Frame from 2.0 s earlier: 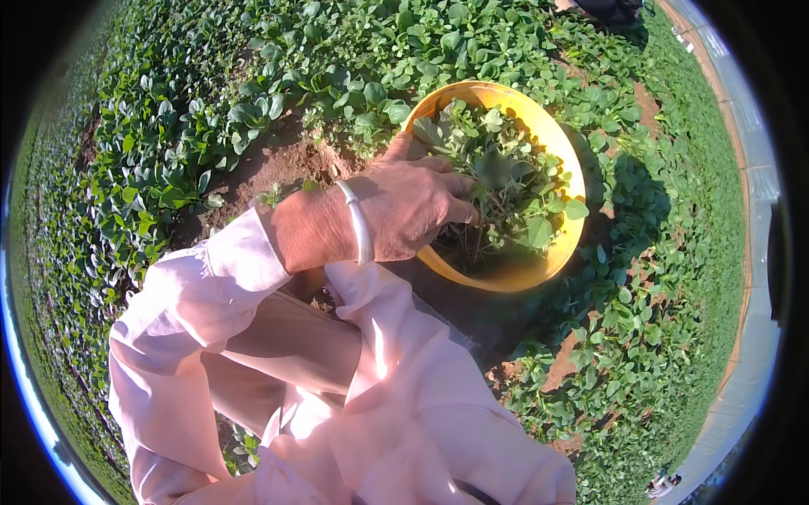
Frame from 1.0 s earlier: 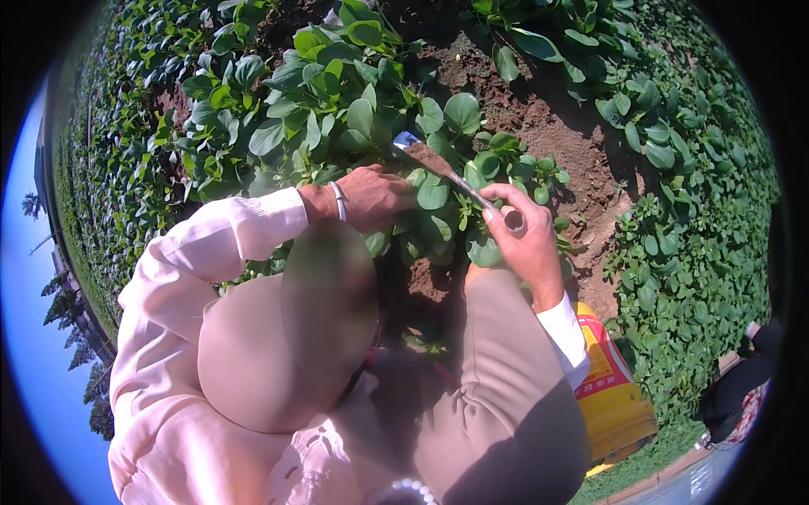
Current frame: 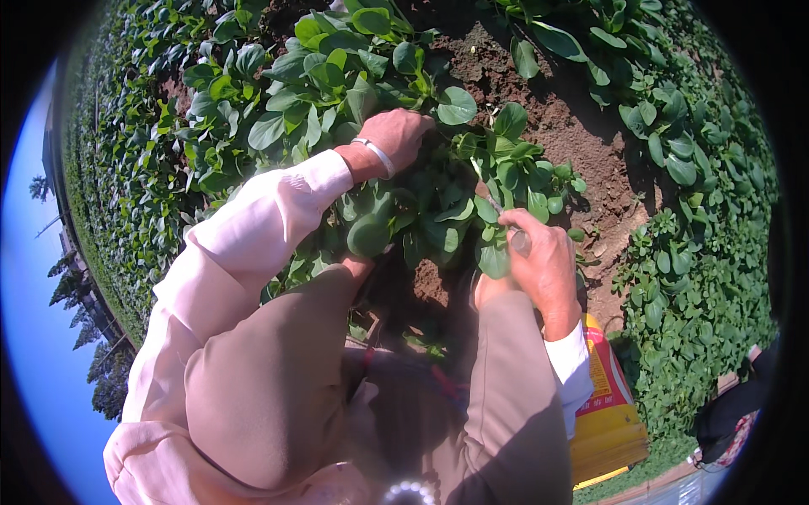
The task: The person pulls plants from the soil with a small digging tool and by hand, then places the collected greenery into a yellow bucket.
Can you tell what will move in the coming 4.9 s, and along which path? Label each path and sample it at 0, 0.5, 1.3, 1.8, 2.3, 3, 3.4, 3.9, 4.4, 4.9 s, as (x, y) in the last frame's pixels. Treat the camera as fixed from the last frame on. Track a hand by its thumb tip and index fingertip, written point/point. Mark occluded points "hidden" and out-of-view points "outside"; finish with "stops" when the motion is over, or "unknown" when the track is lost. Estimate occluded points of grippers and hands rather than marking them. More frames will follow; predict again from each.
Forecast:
small metal digging tool: (497, 210) (496, 207) (499, 187) (507, 194) stops
left hand: (423, 142)/(424, 137) (435, 161)/(432, 162) (446, 163)/(454, 149) (439, 117)/(423, 111) (434, 117)/(420, 106) (406, 100)/(405, 98) (402, 100)/(407, 90) (396, 111)/(394, 113) (400, 113)/(402, 111) (404, 120)/(406, 110)
right hand: (516, 237)/(507, 220) (511, 245)/(510, 221) (514, 225)/(507, 198) (520, 230)/(515, 202) (519, 221)/(516, 204) (516, 230)/(513, 202) (516, 230)/(513, 203) (514, 230)/(511, 203) (519, 230)/(517, 205) (513, 227)/(512, 201)

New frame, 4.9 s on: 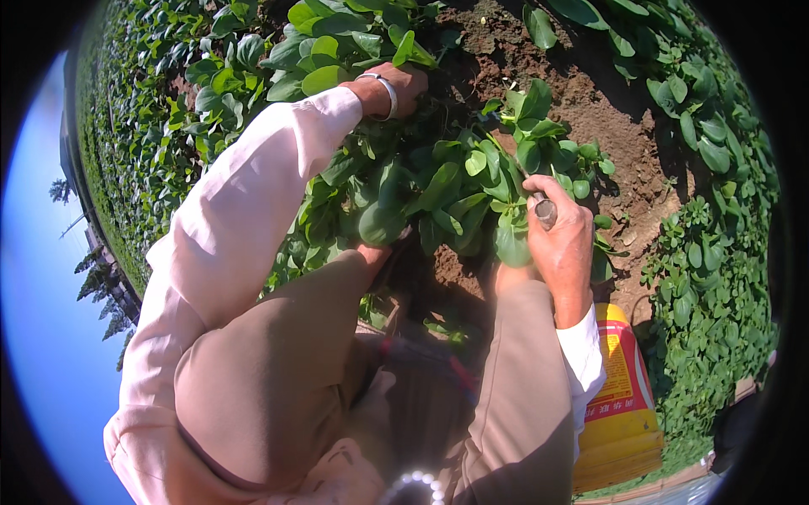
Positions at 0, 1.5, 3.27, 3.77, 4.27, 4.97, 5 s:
small metal digging tool: (522, 173) (516, 233) (484, 217) (485, 226) (480, 222) (477, 44) (464, 41)
bunch of weeds with roots: hidden (508, 170) (453, 98) (475, 106) (471, 99) (423, 95) (420, 95)
left hand: (414, 99)/(417, 88) (490, 165)/(504, 153) (467, 104)/(485, 96) (470, 121)/(468, 95) (463, 106)/(463, 94) (392, 108)/(392, 89) (389, 109)/(390, 90)
right hand: (534, 212)/(531, 183) (535, 272)/(534, 255) (517, 262)/(511, 251) (511, 262)/(505, 251) (506, 250)/(502, 246) (512, 74)/(504, 68) (497, 72)/(490, 66)

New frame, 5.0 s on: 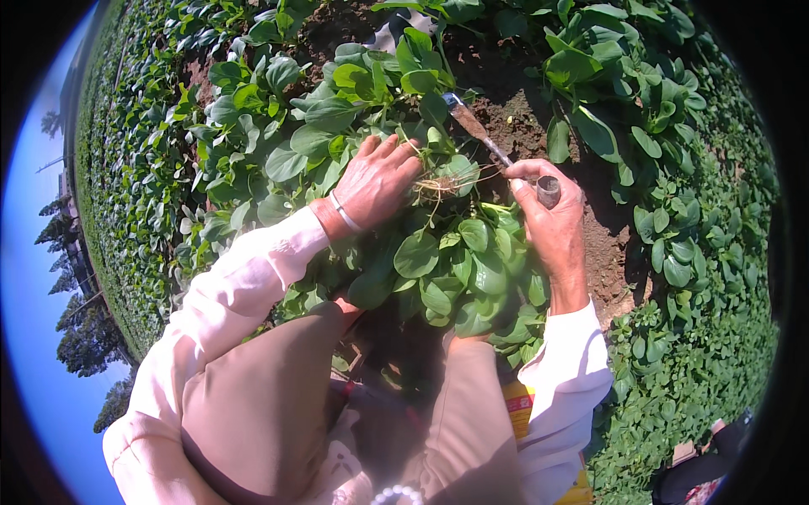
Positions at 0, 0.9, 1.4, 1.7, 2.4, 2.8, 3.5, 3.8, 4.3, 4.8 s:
small metal digging tool: (496, 149) (440, 173) (442, 176) (451, 197) (452, 198) (448, 196) (469, 179) (442, 168) (424, 189) (429, 192)
bunch of weeds with roots: (436, 181) (438, 96) (440, 95) (451, 88) (458, 124) (464, 138) (413, 99) (409, 170) (410, 111) (411, 111)
left hand: (403, 185)/(411, 168) (415, 96)/(413, 93) (414, 100)/(414, 92) (425, 87)/(438, 70) (450, 105)/(456, 101) (447, 139)/(450, 133) (390, 107)/(399, 92) (381, 165)/(399, 147) (392, 111)/(403, 106) (387, 108)/(401, 101)
right hand: (514, 186)/(510, 180) (448, 214)/(447, 196) (448, 214)/(446, 198) (447, 214)/(446, 199) (446, 212)/(447, 199) (447, 216)/(445, 201) (470, 222)/(473, 215) (459, 214)/(458, 199) (439, 237)/(432, 219) (444, 235)/(436, 218)

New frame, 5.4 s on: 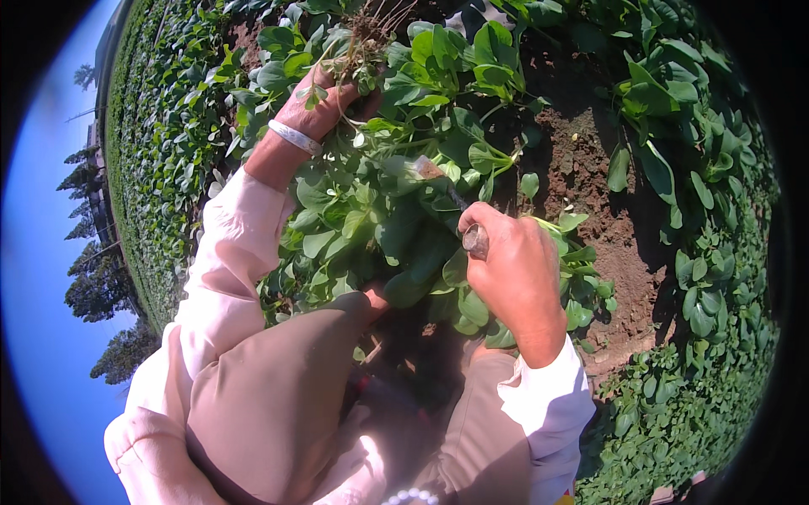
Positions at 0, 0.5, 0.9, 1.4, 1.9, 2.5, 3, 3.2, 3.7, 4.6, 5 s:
small metal digging tool: (453, 197) (448, 222) (474, 201) (438, 281) (496, 236) (466, 237) (485, 265) (482, 274) (461, 254) (455, 250) (460, 256)
bunch of weeds with roots: (356, 57) (302, 88) (384, 275) (428, 225) (428, 168) (417, 169) (422, 193) (423, 186) (396, 190) (395, 172) (369, 152)
left hand: (363, 78)/(372, 75) (311, 117)/(325, 110) (355, 260)/(380, 250) (401, 217)/(417, 200) (408, 172)/(412, 154) (420, 175)/(421, 169) (411, 180)/(412, 174) (413, 190)/(413, 175) (403, 191)/(409, 173) (411, 181)/(406, 166) (369, 171)/(362, 151)
right hand: (482, 243)/(475, 230) (487, 263)/(478, 247) (489, 241)/(483, 226) (453, 291)/(441, 277) (494, 273)/(492, 256) (483, 278)/(479, 263) (497, 293)/(494, 283) (494, 291)/(490, 281) (477, 278)/(472, 267) (467, 267)/(464, 257) (470, 268)/(467, 259)

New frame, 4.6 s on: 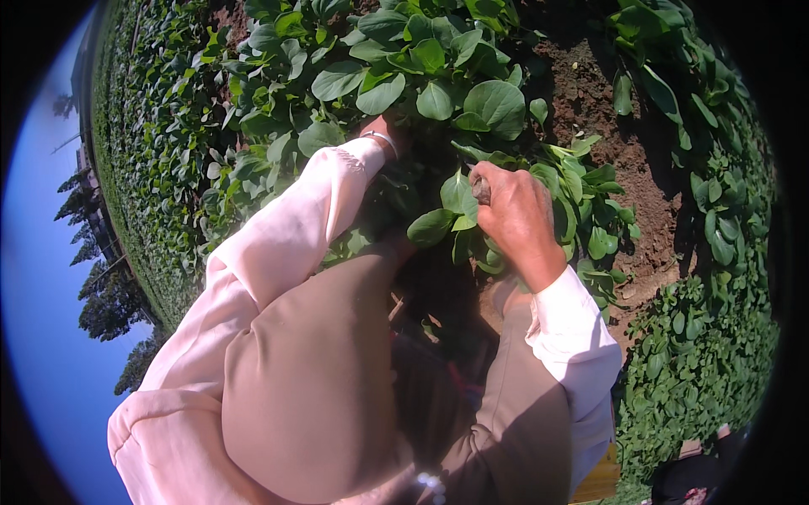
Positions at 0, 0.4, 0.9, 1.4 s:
bunch of weeds with roots: (402, 122) (374, 103) (392, 131) (409, 159)
left hand: (419, 129)/(412, 116) (376, 120)/(367, 103) (413, 123)/(421, 105) (410, 177)/(414, 165)

